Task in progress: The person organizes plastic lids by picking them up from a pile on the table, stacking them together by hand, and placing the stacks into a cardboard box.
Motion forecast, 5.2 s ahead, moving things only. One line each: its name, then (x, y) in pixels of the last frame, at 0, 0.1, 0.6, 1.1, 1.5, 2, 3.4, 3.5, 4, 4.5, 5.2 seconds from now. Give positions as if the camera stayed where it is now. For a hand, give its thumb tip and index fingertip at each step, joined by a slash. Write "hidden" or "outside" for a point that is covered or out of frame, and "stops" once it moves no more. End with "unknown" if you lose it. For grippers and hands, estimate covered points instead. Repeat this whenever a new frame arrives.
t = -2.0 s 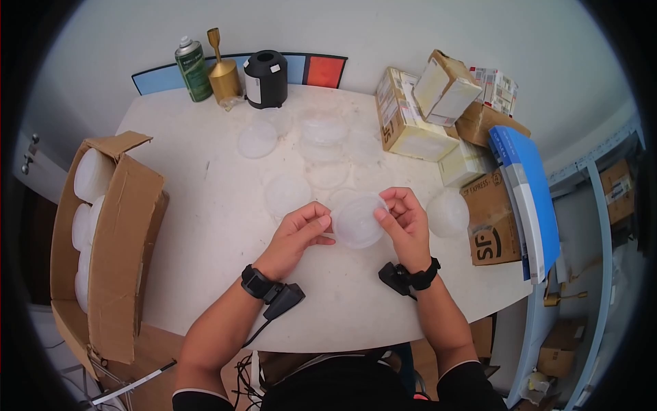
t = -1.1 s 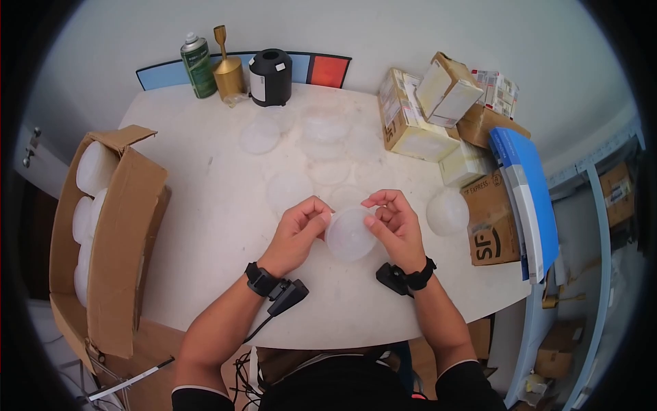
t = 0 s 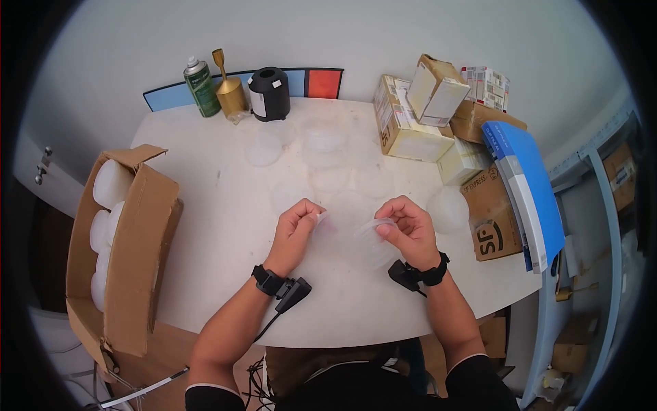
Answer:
stack of translucent plastic lids: (354, 236) (355, 248) (349, 247) (357, 238) (357, 234) (339, 253) (310, 226) (309, 225) (309, 227) (316, 235) (320, 238)
clear round plastic lid: (349, 210) (349, 210) (349, 210) (349, 210) (349, 210) (349, 210) (363, 225) (374, 235) (372, 229) (335, 239) hidden
left hand: (318, 215)/(324, 222) (327, 224)/(332, 231) (335, 230)/(337, 238) (337, 228)/(344, 236) (341, 230)/(350, 230) (342, 253)/(361, 241) (293, 201)/(337, 208) (290, 200)/(335, 206) (299, 214)/(332, 204) (331, 264)/(326, 204) (326, 265)/(334, 209)
right hand: (375, 233)/(375, 220) (366, 244)/(363, 226) (345, 254)/(345, 241) (346, 241)/(354, 219) (356, 228)/(363, 220) (341, 242)/(337, 231) (363, 249)/(368, 216) (368, 251)/(372, 215) (366, 251)/(371, 206) (324, 268)/(340, 222) (324, 269)/(336, 226)

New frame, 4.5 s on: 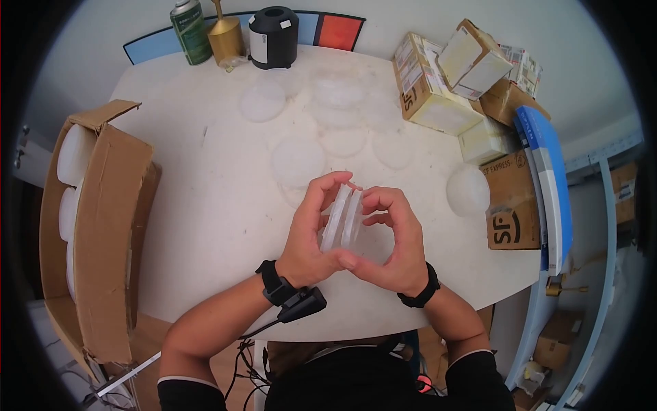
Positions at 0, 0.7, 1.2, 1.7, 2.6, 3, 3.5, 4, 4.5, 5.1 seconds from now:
stack of translucent plastic lids: (337, 218) (343, 223) (337, 220) (347, 236) (498, 184) (483, 189) (474, 188) stops
stack of translucent plastic lids: (298, 161) (298, 161) (298, 161) (298, 161) (298, 161) (298, 161) (304, 167) (321, 181) (366, 219) (361, 214)
clear round plastic lid: (304, 186) (304, 186) (304, 186) (304, 186) (304, 186) (304, 186) (310, 189) hidden hidden (341, 211)
left hand: (360, 262)/(345, 175) (359, 268)/(356, 182) (361, 242)/(351, 185) (354, 226)/(357, 174) (291, 168)/(293, 161) (322, 193)/(296, 141) (318, 194)/(294, 142) (327, 204)/(312, 145) (359, 247)/(371, 177) (372, 260)/(357, 173)
right hand: (343, 259)/(366, 201) (341, 260)/(359, 206) (341, 265)/(354, 210) (341, 270)/(352, 217) (488, 191)/(508, 176) (475, 197)/(494, 180) (472, 194)/(497, 174) (370, 236)/(379, 195) (374, 223)/(379, 189) (376, 220)/(375, 196)

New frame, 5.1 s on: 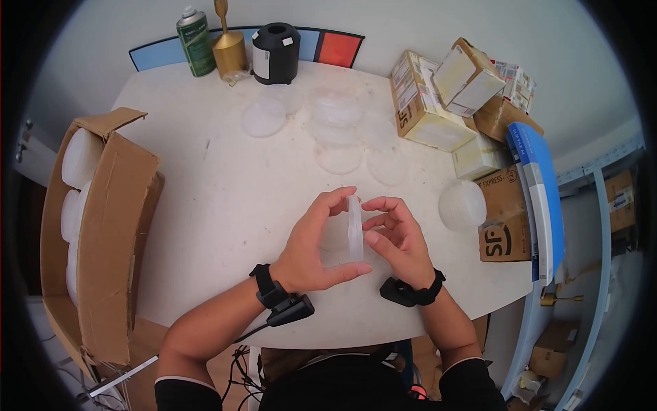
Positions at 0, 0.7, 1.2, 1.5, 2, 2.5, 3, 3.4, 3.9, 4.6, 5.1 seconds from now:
stack of translucent plastic lids: (355, 228) (365, 222) (369, 221) (368, 219) (371, 219) (372, 216) (369, 225) (364, 230) (336, 230) (288, 190) (297, 201)
clear round plastic lid: (334, 230) (334, 230) (334, 230) (334, 230) (334, 230) (334, 230) (334, 230) (334, 230) (341, 226) (350, 221) (294, 206)
left hand: (365, 272)/(352, 189) (363, 253)/(354, 205) (354, 248)/(353, 243) (347, 237)/(346, 235) (353, 239)/(352, 235) (357, 244)/(355, 239) (361, 249)/(355, 238) (347, 232)/(340, 222) (330, 230)/(346, 187) (301, 197)/(302, 151) (322, 205)/(316, 164)
right hand: (369, 234)/(369, 211) (371, 247)/(375, 245) (372, 246)/(378, 245) (372, 245)/(380, 244) (367, 247)/(376, 245) (365, 247)/(372, 244) (363, 251)/(365, 243) (388, 222)/(399, 197) (356, 238)/(354, 214) (355, 236)/(366, 189) (312, 227)/(329, 186)

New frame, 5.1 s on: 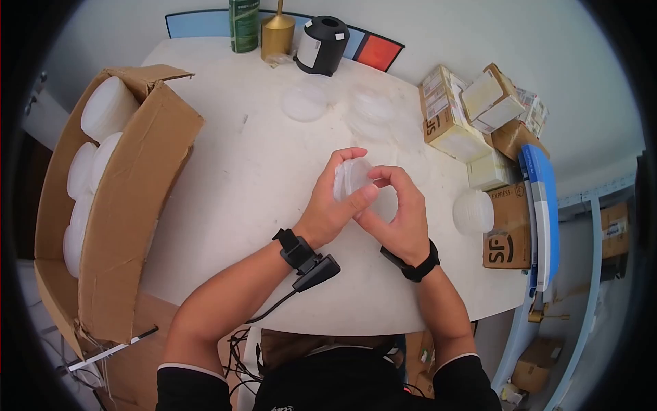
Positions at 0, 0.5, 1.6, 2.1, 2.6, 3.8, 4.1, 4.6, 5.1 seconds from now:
stack of translucent plastic lids: (353, 183) (352, 194) (489, 210) stops
stack of translucent plastic lids: (305, 102) (305, 102) (305, 102) (305, 102) (305, 102) (315, 147) (318, 156) stops
clear round plastic lid: (322, 90) (322, 90) (322, 90) (322, 90) (322, 90) (334, 130) hidden hidden hidden
loose pile of translucent lids: (373, 108) (373, 108) (373, 108) (373, 108) (373, 108) (373, 108) (373, 108) (377, 111) (370, 144)
left hand: (376, 189)/(364, 154) (360, 189)/(372, 157) (370, 183)/(377, 177) unknown
right hand: (355, 211)/(375, 176) (347, 224)/(371, 177) (483, 224)/(501, 206) (499, 204)/(513, 191) (385, 155)/(399, 123) (329, 167)/(313, 126) (351, 124)/(355, 87) (360, 106)/(374, 90) (353, 160)/(367, 120)

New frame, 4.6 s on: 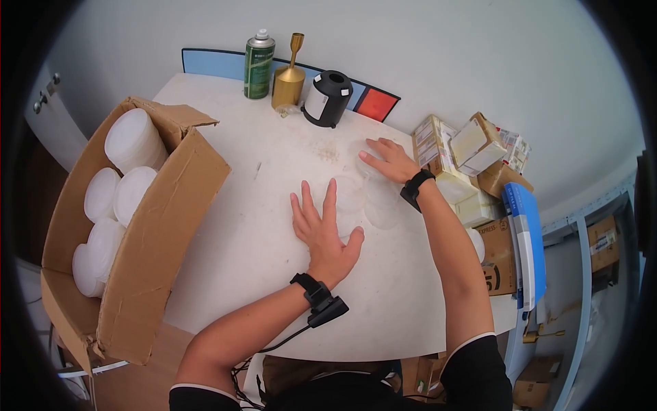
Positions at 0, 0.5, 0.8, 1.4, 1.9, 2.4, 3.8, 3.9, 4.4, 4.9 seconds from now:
stack of translucent plastic lids: (333, 203) (333, 203) (333, 203) (352, 220) (369, 206) (406, 243) (363, 231) (368, 233) (378, 236) (383, 242)
loose pile of translucent lids: (375, 161) (369, 192) (368, 217) (388, 234) (388, 234) (388, 234) (388, 234) (388, 234) (395, 241) (384, 249)
left hand: (354, 232)/(331, 183) (359, 230)/(326, 181) (354, 236)/(323, 184) (363, 247)/(352, 207) (366, 228)/(338, 188) (392, 273)/(384, 209) (358, 249)/(341, 194) (363, 252)/(348, 198) (371, 250)/(372, 215) (379, 257)/(382, 229)
right hand: (361, 158)/(372, 141) (355, 207)/(366, 171) (361, 241)/(366, 199) (386, 271)/(396, 229) (399, 263)/(415, 234) (397, 273)/(400, 258) (398, 254)/(404, 237) (397, 258)/(404, 245) (415, 259)/(423, 258) (397, 273)/(404, 260)

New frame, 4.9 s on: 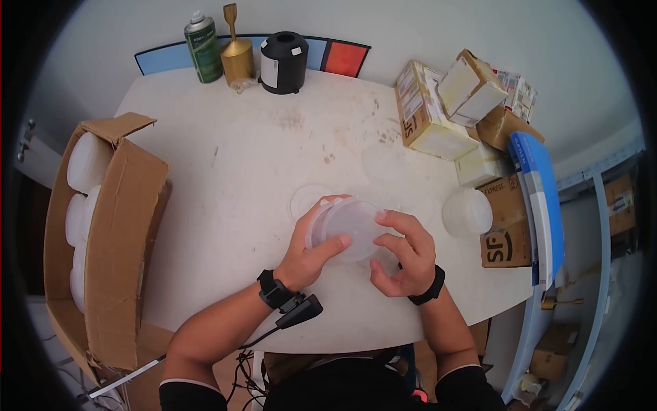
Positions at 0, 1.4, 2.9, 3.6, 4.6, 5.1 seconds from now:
stack of translucent plastic lids: (335, 228) (349, 242) (339, 234) (337, 233) (345, 240) (350, 242)
loose pile of translucent lids: (359, 226) (361, 242) (367, 236) (375, 227) (362, 240) hidden
left hand: (346, 241)/(351, 204) (367, 269)/(364, 206) (355, 251)/(351, 197) (355, 251)/(350, 197) (361, 263)/(357, 205) (364, 275)/(363, 206)
right hand: (376, 256)/(381, 241) (354, 267)/(378, 232) (364, 257)/(377, 215) (398, 227)/(392, 209) (351, 273)/(377, 227) (348, 275)/(371, 231)

